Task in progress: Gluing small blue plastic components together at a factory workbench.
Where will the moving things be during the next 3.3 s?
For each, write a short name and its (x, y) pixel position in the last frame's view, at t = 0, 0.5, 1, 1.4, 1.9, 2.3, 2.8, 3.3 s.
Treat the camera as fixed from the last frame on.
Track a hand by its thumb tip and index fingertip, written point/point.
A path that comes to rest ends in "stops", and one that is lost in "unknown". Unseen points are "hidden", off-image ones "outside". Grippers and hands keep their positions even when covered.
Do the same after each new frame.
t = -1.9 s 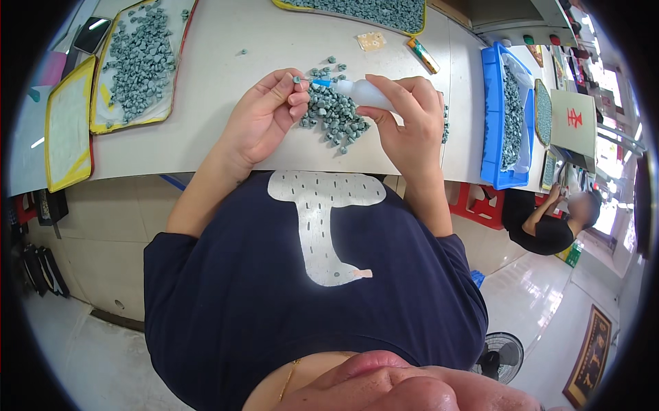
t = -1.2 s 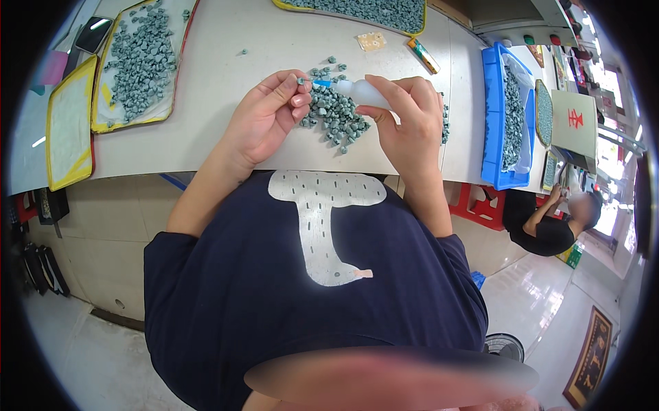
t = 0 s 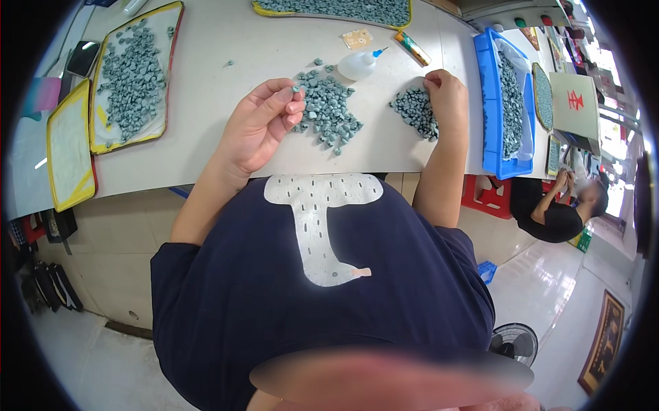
small blue plastic component: (297, 89) (288, 92) (305, 103) (309, 106) (303, 103) (301, 103) (315, 109) hidden
small blue plastic mating piece: hidden (415, 64) (319, 97) (320, 101) (309, 103) (307, 102) (320, 109) hidden
left hand: (282, 91)/(292, 83) (276, 96)/(284, 89) (291, 107)/(300, 97) (293, 110)/(302, 99) (290, 110)/(297, 97) (289, 114)/(292, 106) (302, 123)/(310, 113) (289, 111)/(295, 96)
right hand: (427, 81)/(429, 76) (418, 71)/(420, 64) (328, 104)/(323, 90) (328, 110)/(327, 97) (318, 109)/(315, 102) (310, 114)/(311, 108) (323, 117)/(323, 103) (329, 102)/(325, 89)

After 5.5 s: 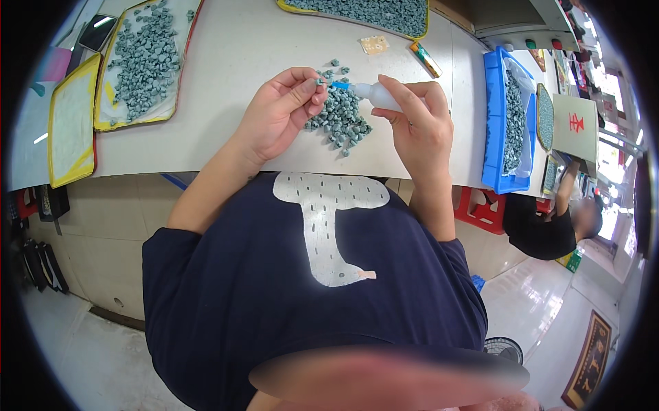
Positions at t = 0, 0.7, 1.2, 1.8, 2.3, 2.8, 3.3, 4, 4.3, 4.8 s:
white glue bottle with blue nozzle: (382, 96) (399, 69) (385, 69) stops
small blue plastic component: hidden (352, 89) (353, 89) (353, 90) (348, 93) (352, 94) (349, 96) (355, 99) stops
small blue plastic mating piece: hidden hidden hidden (418, 92) (353, 84) (359, 92) (355, 96) (361, 98) stops
right hand: (381, 108)/(384, 78) (397, 77)/(414, 59) (460, 91)/(467, 86) (426, 93)/(426, 86) (359, 98)/(355, 86) (364, 101)/(368, 89) (358, 104)/(364, 98) (365, 107)/(372, 101) (365, 107)/(371, 102) (361, 111)/(368, 107)

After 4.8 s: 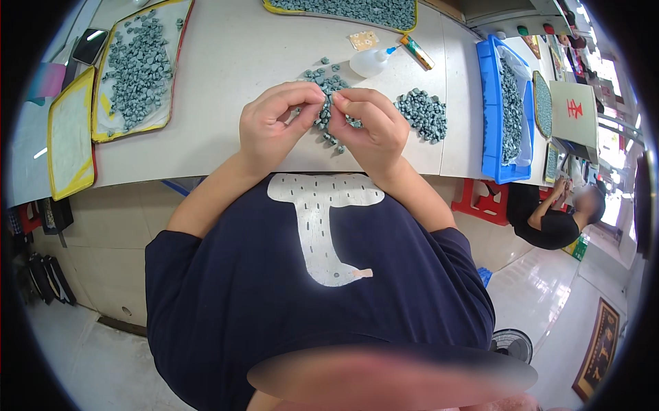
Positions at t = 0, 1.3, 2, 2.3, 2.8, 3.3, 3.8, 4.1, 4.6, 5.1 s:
left hand: (315, 110)/(318, 98) (318, 117)/(318, 108) (321, 118)/(327, 109) (320, 114)/(320, 100) (316, 109)/(322, 100) (319, 100)/(328, 94) (328, 103)/(330, 96) (314, 94)/(316, 89) (345, 106)/(340, 80) (458, 145)/(468, 96)
right hand: (335, 106)/(338, 101) (337, 109)/(339, 99) (345, 116)/(347, 109) (340, 117)/(344, 101) (343, 113)/(342, 96) (344, 107)/(344, 95) (348, 106)/(351, 99) (365, 100)/(365, 93) (440, 123)/(438, 116) (501, 156)/(503, 149)

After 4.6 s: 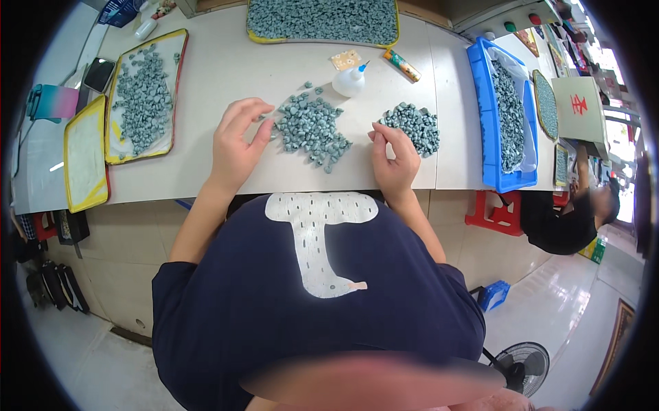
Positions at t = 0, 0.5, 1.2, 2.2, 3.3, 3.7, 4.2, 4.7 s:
white glue bottle with blue nozzle: (349, 81) (349, 81) (349, 81) (349, 81) (349, 81) (349, 81) (352, 80) (383, 102)
handful of blue plastic components: hidden hidden hidden (183, 75) (165, 110) stops
left hand: (277, 130)/(269, 108) (400, 152)/(398, 98) outside (194, 34)/(206, 45) (152, 95)/(163, 77) (178, 100)/(179, 84) (223, 98)/(227, 96) (272, 116)/(283, 114)
right hand: (380, 131)/(376, 125) (461, 158)/(461, 150) (495, 160)/(493, 149) (410, 161)/(402, 148) (351, 128)/(345, 119) (357, 125)/(352, 115) (340, 91)/(353, 61) (339, 104)/(360, 85)

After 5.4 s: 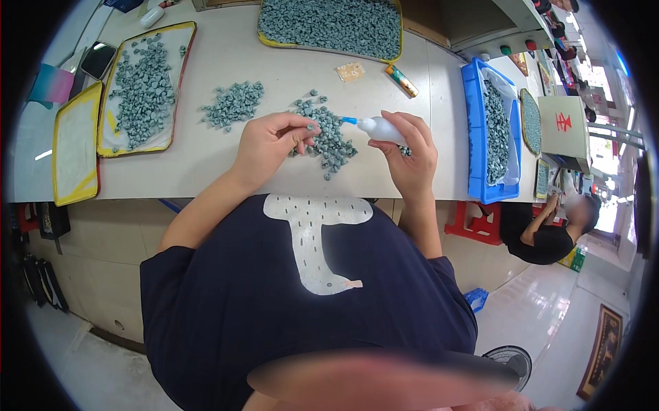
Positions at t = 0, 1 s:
right hand: (369, 138)/(388, 112) (362, 136)/(355, 118)

